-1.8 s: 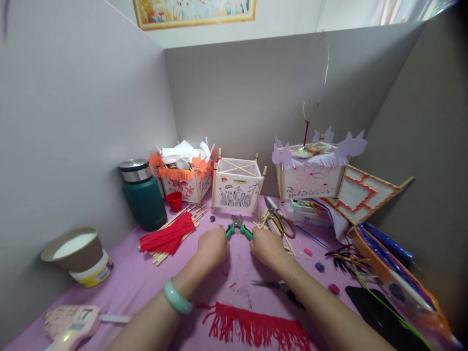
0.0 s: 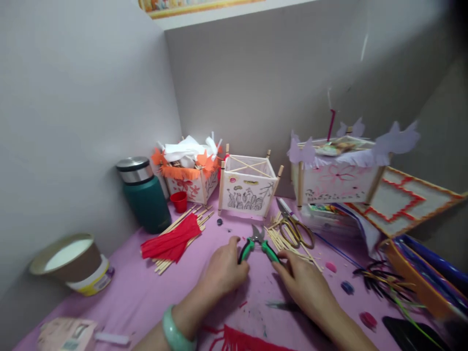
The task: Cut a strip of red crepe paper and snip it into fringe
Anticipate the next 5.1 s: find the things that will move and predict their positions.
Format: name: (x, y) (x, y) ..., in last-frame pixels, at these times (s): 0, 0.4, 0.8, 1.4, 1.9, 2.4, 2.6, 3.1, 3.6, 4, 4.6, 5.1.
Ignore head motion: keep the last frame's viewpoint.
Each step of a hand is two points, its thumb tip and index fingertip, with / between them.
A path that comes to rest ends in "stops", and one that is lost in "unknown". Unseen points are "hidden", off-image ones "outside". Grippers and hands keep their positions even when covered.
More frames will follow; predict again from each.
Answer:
green-handled pruning shears: (258, 243) (257, 250) (270, 229) (271, 242) stops
red fringed paper strip: (249, 342) (249, 342) (257, 350) outside outside (219, 249) (226, 244) stops
red crepe paper sheet: (173, 241) (173, 241) (173, 241) (173, 241) (173, 241) (173, 241) (183, 233) (190, 228) (255, 259) (259, 242) (259, 241) (247, 209)
left hand: (244, 259)/(241, 241) (259, 251)/(254, 230) (277, 287)/(278, 251) (243, 315)/(243, 313) (232, 327)/(236, 331) (201, 234)/(201, 230) (180, 234)/(180, 230) (198, 211)/(195, 214) (246, 219)/(243, 216) (268, 243)/(270, 223) (258, 218)/(247, 214) (232, 181)/(230, 184)
right hand: (277, 261)/(276, 258) (266, 253)/(253, 273) unknown

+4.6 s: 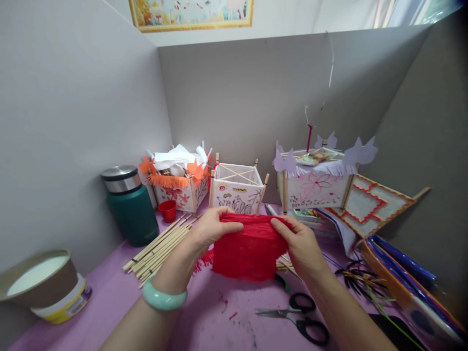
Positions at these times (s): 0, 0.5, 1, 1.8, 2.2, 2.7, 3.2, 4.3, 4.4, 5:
red crepe paper sheet: (249, 248) (235, 216) (237, 199) (236, 201) (241, 203) (249, 288) (245, 310) (243, 307) (243, 309) (246, 315)
left hand: (247, 225)/(236, 222) (222, 190)/(220, 192) (219, 182)/(216, 190) (218, 181)/(215, 188) (223, 189)/(220, 196) (222, 263)/(221, 255) (216, 317)/(217, 291) outside/(255, 337) outside/(254, 342) outside/(230, 329)
right hand: (272, 220)/(269, 220) (257, 192)/(258, 195) (260, 189)/(264, 191) (262, 188)/(264, 194) (269, 198)/(273, 200) (273, 277)/(275, 274) (278, 319)/(275, 311) outside/(246, 340) outside/(246, 346) outside/(277, 327)

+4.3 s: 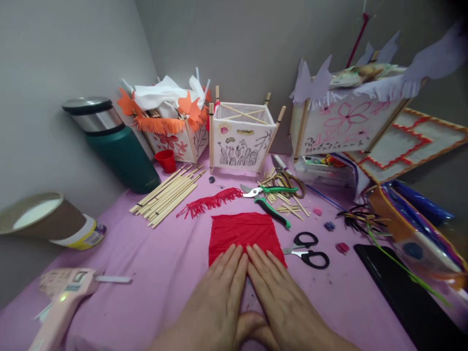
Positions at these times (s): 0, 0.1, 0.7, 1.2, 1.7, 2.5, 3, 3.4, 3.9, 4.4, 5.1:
red crepe paper sheet: (245, 240) (245, 241) (246, 244) (247, 242) (246, 256) (246, 246) stops
left hand: (258, 316)/(255, 261) (258, 329)/(253, 264) (232, 271)/(232, 255) (232, 258)/(233, 258) (227, 286)/(237, 289) (222, 260)/(222, 268) (218, 255)/(217, 263) (242, 285)/(245, 269) (259, 314)/(253, 277) (240, 299)/(247, 276) (274, 330)/(260, 272)
right hand: (245, 318)/(246, 262) (245, 325)/(246, 266) (279, 279)/(275, 254) (262, 261)/(267, 267) (277, 292)/(265, 291) (271, 263)/(273, 270) (268, 257)/(275, 268) (266, 256)/(275, 264) (270, 251)/(275, 257) outside/(242, 276) (258, 316)/(256, 265)

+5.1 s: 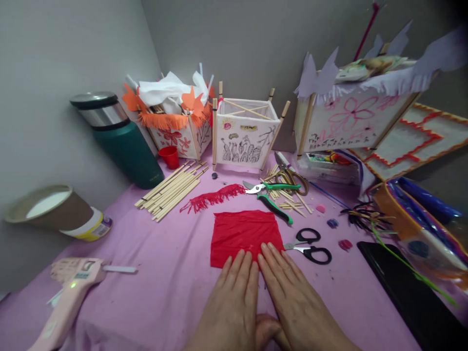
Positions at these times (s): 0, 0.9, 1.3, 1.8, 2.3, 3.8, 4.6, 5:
left hand: (275, 322)/(262, 266) (242, 305)/(233, 257) (241, 286)/(243, 265) (235, 279)/(240, 274) (220, 276)/(238, 258) (225, 263)/(236, 249) (255, 287)/(248, 239) (235, 250)/(242, 234)
right hand: (259, 308)/(258, 259) (260, 315)/(260, 258) (251, 320)/(247, 261) (261, 316)/(245, 270) (256, 310)/(245, 265) (250, 279)/(238, 254) (251, 280)/(241, 254) (248, 306)/(245, 252)

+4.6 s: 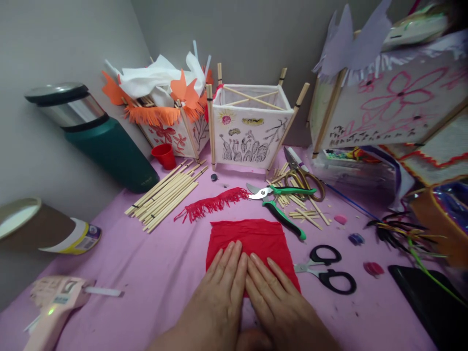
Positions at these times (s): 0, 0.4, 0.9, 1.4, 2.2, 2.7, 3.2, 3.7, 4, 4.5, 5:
black-handled scissors: (314, 267) (314, 267) (314, 267) (314, 267) (314, 267) (314, 267) (314, 267) (314, 267) (314, 267) (314, 267) (323, 278)
left hand: (257, 323)/(251, 261) (235, 272)/(243, 251) (236, 270)/(239, 240) (237, 268)/(233, 233) (237, 267)/(233, 232) (238, 269)/(233, 233) (237, 268)/(234, 234) (268, 330)/(264, 268) outside/(251, 272) (257, 350)/(233, 274) outside/(228, 272)
right hand: (253, 313)/(242, 277) (249, 347)/(246, 275) (227, 310)/(230, 242) (243, 260)/(255, 220) (246, 261)/(253, 218) (235, 303)/(239, 241) (233, 321)/(238, 251) (252, 297)/(250, 251) (247, 303)/(249, 251) (255, 307)/(261, 250) (322, 282)/(321, 254)

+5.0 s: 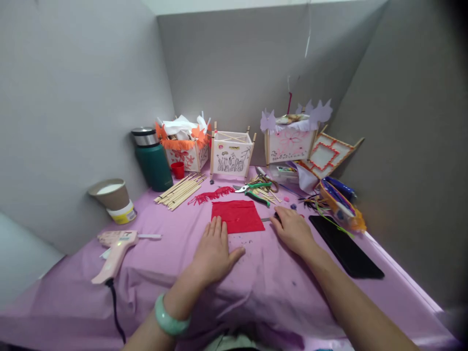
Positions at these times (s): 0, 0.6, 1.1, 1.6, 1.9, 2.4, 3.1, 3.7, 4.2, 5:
red crepe paper sheet: (237, 215) (237, 215) (237, 215) (245, 216) (255, 231) (226, 247) (224, 251) (224, 251) (225, 248) (238, 262)
black-handled scissors: (274, 218) (290, 232) (288, 230) (293, 227) (307, 230) (295, 277) (288, 279) (282, 271) (302, 270) (308, 273)
left hand: (243, 247)/(225, 222) (231, 237)/(226, 222) (221, 217)/(214, 213) (239, 206)/(235, 199) (242, 221)/(237, 211) (233, 265)/(235, 254) (298, 301)/(301, 277) (296, 294)/(295, 265) (249, 260)/(252, 250) (257, 277)/(256, 256)
right hand: (272, 215)/(272, 208) (305, 243)/(297, 237) (296, 241)/(292, 231) (302, 239)/(299, 228) (315, 243)/(310, 231) (316, 303)/(306, 284) (309, 317)/(297, 293) (297, 321)/(288, 283) (313, 309)/(303, 284) (323, 304)/(308, 282)

